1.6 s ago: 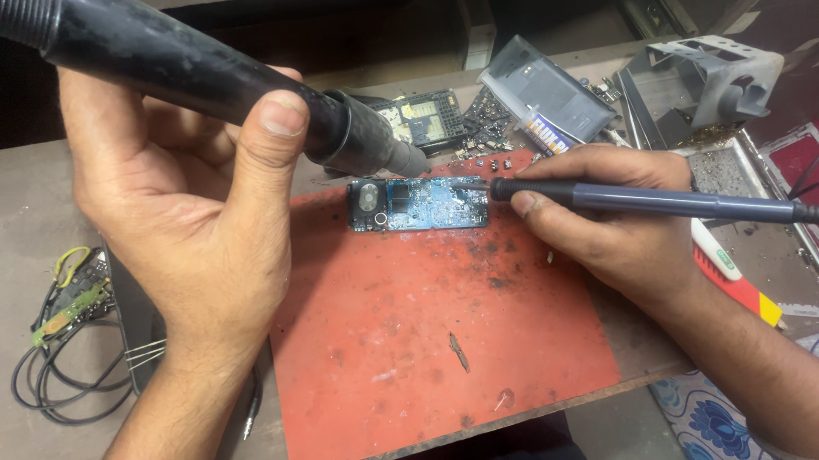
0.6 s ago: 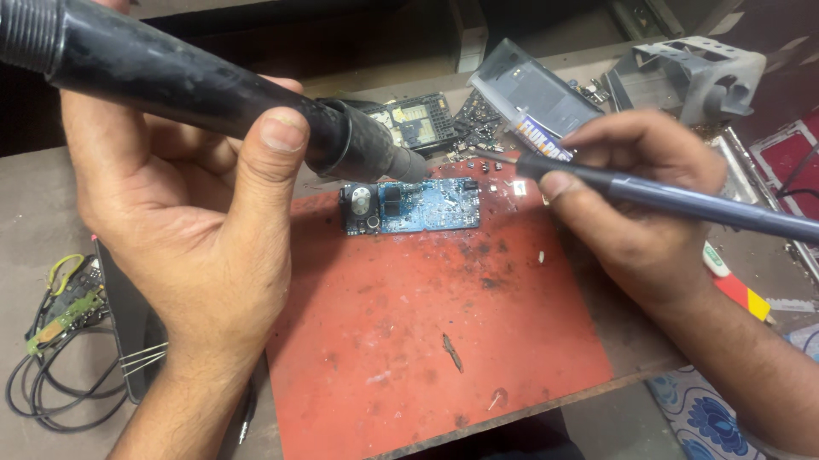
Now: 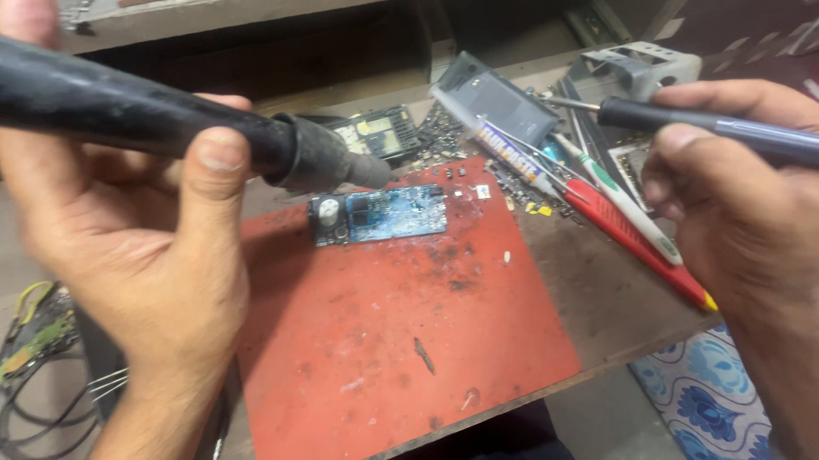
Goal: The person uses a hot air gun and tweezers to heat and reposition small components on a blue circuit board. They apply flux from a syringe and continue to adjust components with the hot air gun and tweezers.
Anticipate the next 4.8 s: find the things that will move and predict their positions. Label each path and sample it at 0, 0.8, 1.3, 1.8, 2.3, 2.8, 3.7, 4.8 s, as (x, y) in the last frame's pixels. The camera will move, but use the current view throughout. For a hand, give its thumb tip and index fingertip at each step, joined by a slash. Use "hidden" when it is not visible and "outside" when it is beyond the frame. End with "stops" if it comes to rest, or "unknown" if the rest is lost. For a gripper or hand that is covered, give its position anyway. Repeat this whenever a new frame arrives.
black hot air gun: (173, 124) (344, 58) (346, 62) (302, 82) (245, 87) (214, 88) (162, 135) (135, 148)
blue-handled soldering iron: (717, 125) outside (726, 88) (716, 118) stops
flux paste syringe: (504, 151) (504, 151) (504, 151) (504, 151) (504, 151) (475, 126) (495, 94) (485, 115)
left hand: (220, 160)/(67, 81) (374, 97)/(326, 60) (364, 94)/(339, 63) (320, 119)/(285, 92) (254, 128)/(241, 100) (220, 115)/(198, 88) (212, 158)/(56, 80) (201, 175)/(54, 106)
right hand: (676, 135)/(672, 102) (766, 71)/(776, 97) (651, 72)/(662, 95) (593, 194)/(600, 197) (510, 170)/(520, 150) (503, 160)/(507, 117) (485, 130)/outside (472, 159)/(581, 39)

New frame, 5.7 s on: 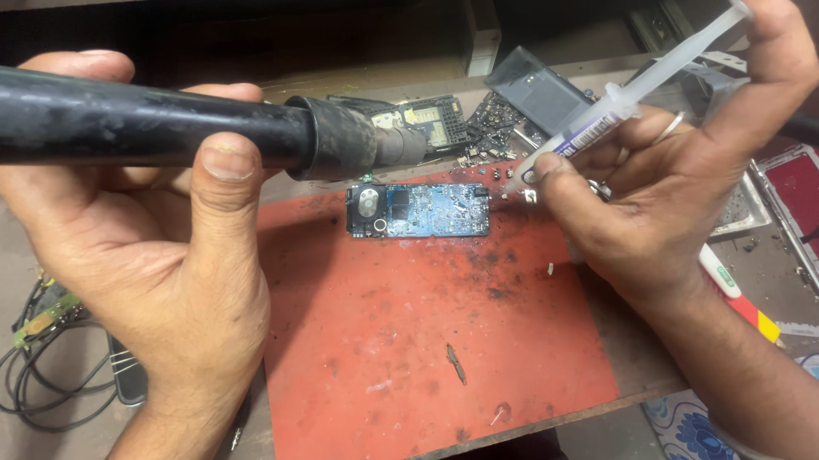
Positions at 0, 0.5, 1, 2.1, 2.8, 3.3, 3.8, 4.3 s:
black hot air gun: (186, 128) (185, 125) (187, 126) (194, 129) (211, 140) (218, 144) (227, 149) (228, 140)
flux paste syringe: (608, 112) (603, 114) (595, 114) (593, 119) (575, 129) (576, 131) (575, 126) (572, 122)
left hand: (254, 163)/(117, 85) (255, 164)/(115, 89) (257, 166)/(123, 90) (257, 160)/(135, 103) (262, 160)/(151, 110) (268, 163)/(155, 111) (285, 162)/(175, 96) (273, 169)/(175, 108)
right hand: (564, 154)/(739, 33) (559, 157)/(720, 23) (549, 160)/(716, 17) (547, 166)/(717, 29) (532, 172)/(690, 21) (527, 171)/(688, 28) (534, 174)/(694, 28) (530, 165)/(701, 12)

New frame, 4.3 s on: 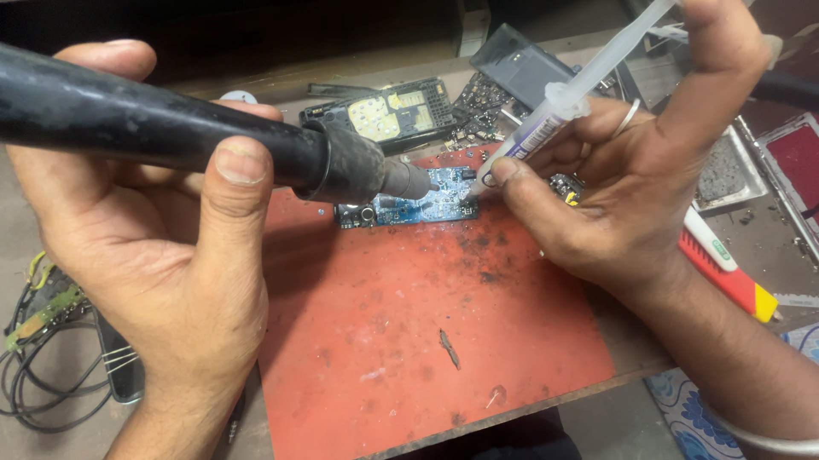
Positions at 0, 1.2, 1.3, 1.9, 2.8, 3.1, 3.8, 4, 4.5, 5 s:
black hot air gun: (198, 133) (194, 139) (196, 141) (195, 141) (195, 137) (193, 138) (173, 129) (164, 123) (144, 121) (145, 124)
flux paste syringe: (557, 109) (553, 113) (548, 120) (551, 117) (540, 124) (538, 123) (569, 80) (526, 83) (511, 108) (510, 111)
left hand: (247, 162)/(139, 100) (250, 166)/(137, 104) (251, 164)/(141, 105) (254, 163)/(140, 105) (248, 157)/(130, 101) (248, 160)/(132, 103) (232, 148)/(112, 98) (233, 150)/(114, 89) (199, 150)/(87, 87) (199, 145)/(83, 87)
right hand: (517, 154)/outside (510, 156)/outside (515, 164)/(668, 6) (513, 159)/(669, 3) (502, 166)/(663, 19) (496, 169)/(660, 16) (529, 139)/(706, 10) (491, 127)/outside (472, 148)/(619, 14) (476, 152)/(617, 20)

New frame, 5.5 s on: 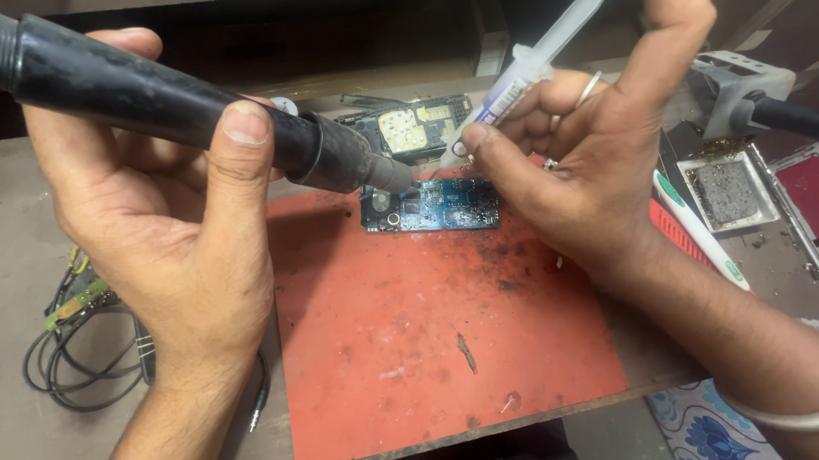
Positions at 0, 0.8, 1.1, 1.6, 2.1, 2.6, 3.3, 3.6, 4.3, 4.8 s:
flux paste syringe: (522, 74) (507, 91) (506, 91) (507, 90) (513, 90) (509, 91) (506, 95) (531, 77) (512, 88) (503, 91)
left hand: (249, 134)/(155, 81) (258, 124)/(151, 72) (254, 128)/(148, 75) (254, 125)/(147, 74) (267, 131)/(161, 75) (269, 131)/(165, 78) (265, 132)/(162, 81) (256, 143)/(152, 78) (255, 126)/(144, 77) (254, 139)/(147, 73)
right hand: (491, 124)/outside (476, 143)/(616, 1) (478, 144)/(614, 9) (481, 136)/(617, 8) (484, 138)/outside (482, 143)/(625, 4) (475, 147)/outside (493, 126)/(631, 1) (480, 132)/(610, 7) (474, 138)/(605, 4)

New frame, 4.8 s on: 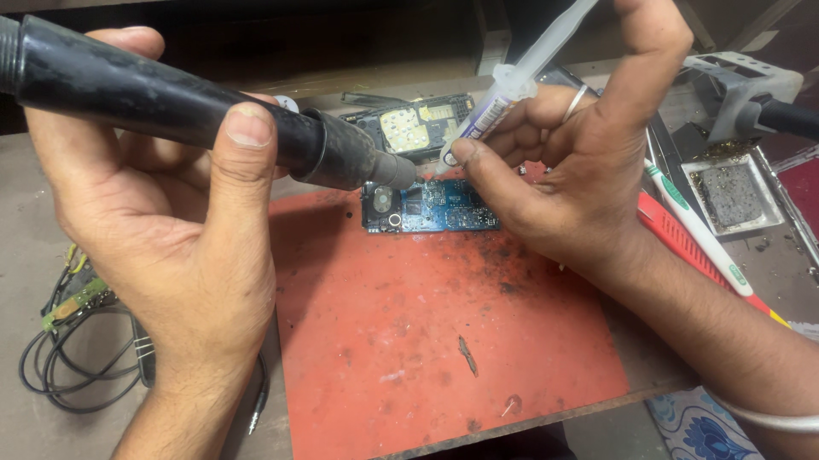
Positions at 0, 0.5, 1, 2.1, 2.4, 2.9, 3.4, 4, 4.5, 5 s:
black hot air gun: (205, 112) (203, 114) (200, 113) (226, 135) (230, 132) (220, 126) (218, 118) (214, 106) stops
flux paste syringe: (507, 89) (506, 89) (577, 46) (676, 71) (666, 97) (618, 78) stops
metal tweezers: hidden hidden hidden (574, 162) (574, 162) (574, 162) (640, 75) (623, 112) (610, 117) (590, 133)
left hand: (257, 137)/(151, 71) (258, 130)/(151, 75) (251, 126)/(147, 79) (230, 151)/(158, 90) (239, 149)/(166, 94) (256, 136)/(164, 84) (267, 140)/(165, 86) (276, 129)/(106, 32) (276, 125)/(94, 31) (279, 125)/(97, 26)
right hand: (477, 136)/(610, 1) (476, 139)/(615, 0) (540, 98)/outside (659, 139)/(661, 60) (659, 133)/(655, 93) (599, 174)/(593, 130) (584, 110)/(579, 92) (586, 130)/(602, 104) (579, 131)/(588, 111) (565, 148)/(572, 128)

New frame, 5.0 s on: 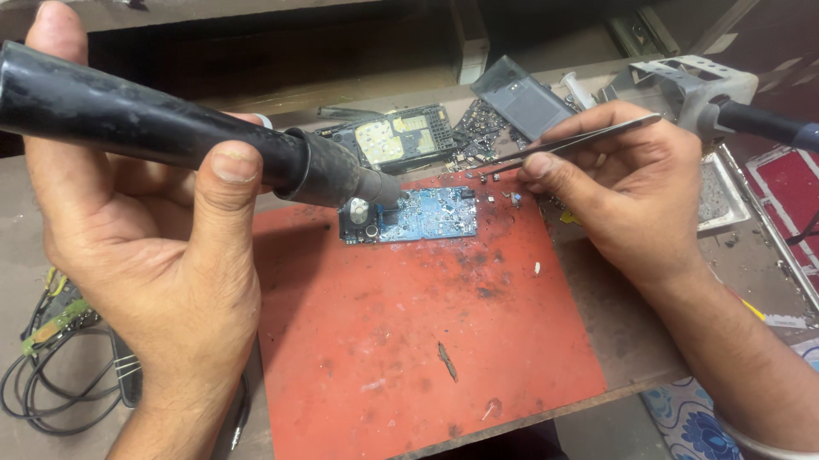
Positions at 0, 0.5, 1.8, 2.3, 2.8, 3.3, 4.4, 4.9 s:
black hot air gun: (189, 134) (189, 133) (190, 132) (197, 133) (194, 133) (194, 133) (209, 131) (214, 136)
metal tweezers: (566, 143) (562, 147) (565, 145) (561, 149) (561, 148) (560, 148) (554, 150) (512, 154)
left hand: (251, 147)/(63, 54) (249, 147)/(61, 54) (248, 141)/(64, 52) (253, 146)/(76, 50) (250, 138)/(71, 50) (253, 145)/(71, 51) (268, 148)/(92, 55) (280, 155)/(101, 58)
right hand: (542, 158)/(548, 138) (538, 162)/(544, 144) (544, 160)/(547, 140) (538, 164)/(542, 143) (541, 166)/(543, 144) (539, 165)/(541, 143) (525, 167)/(531, 142) (489, 171)/(491, 148)

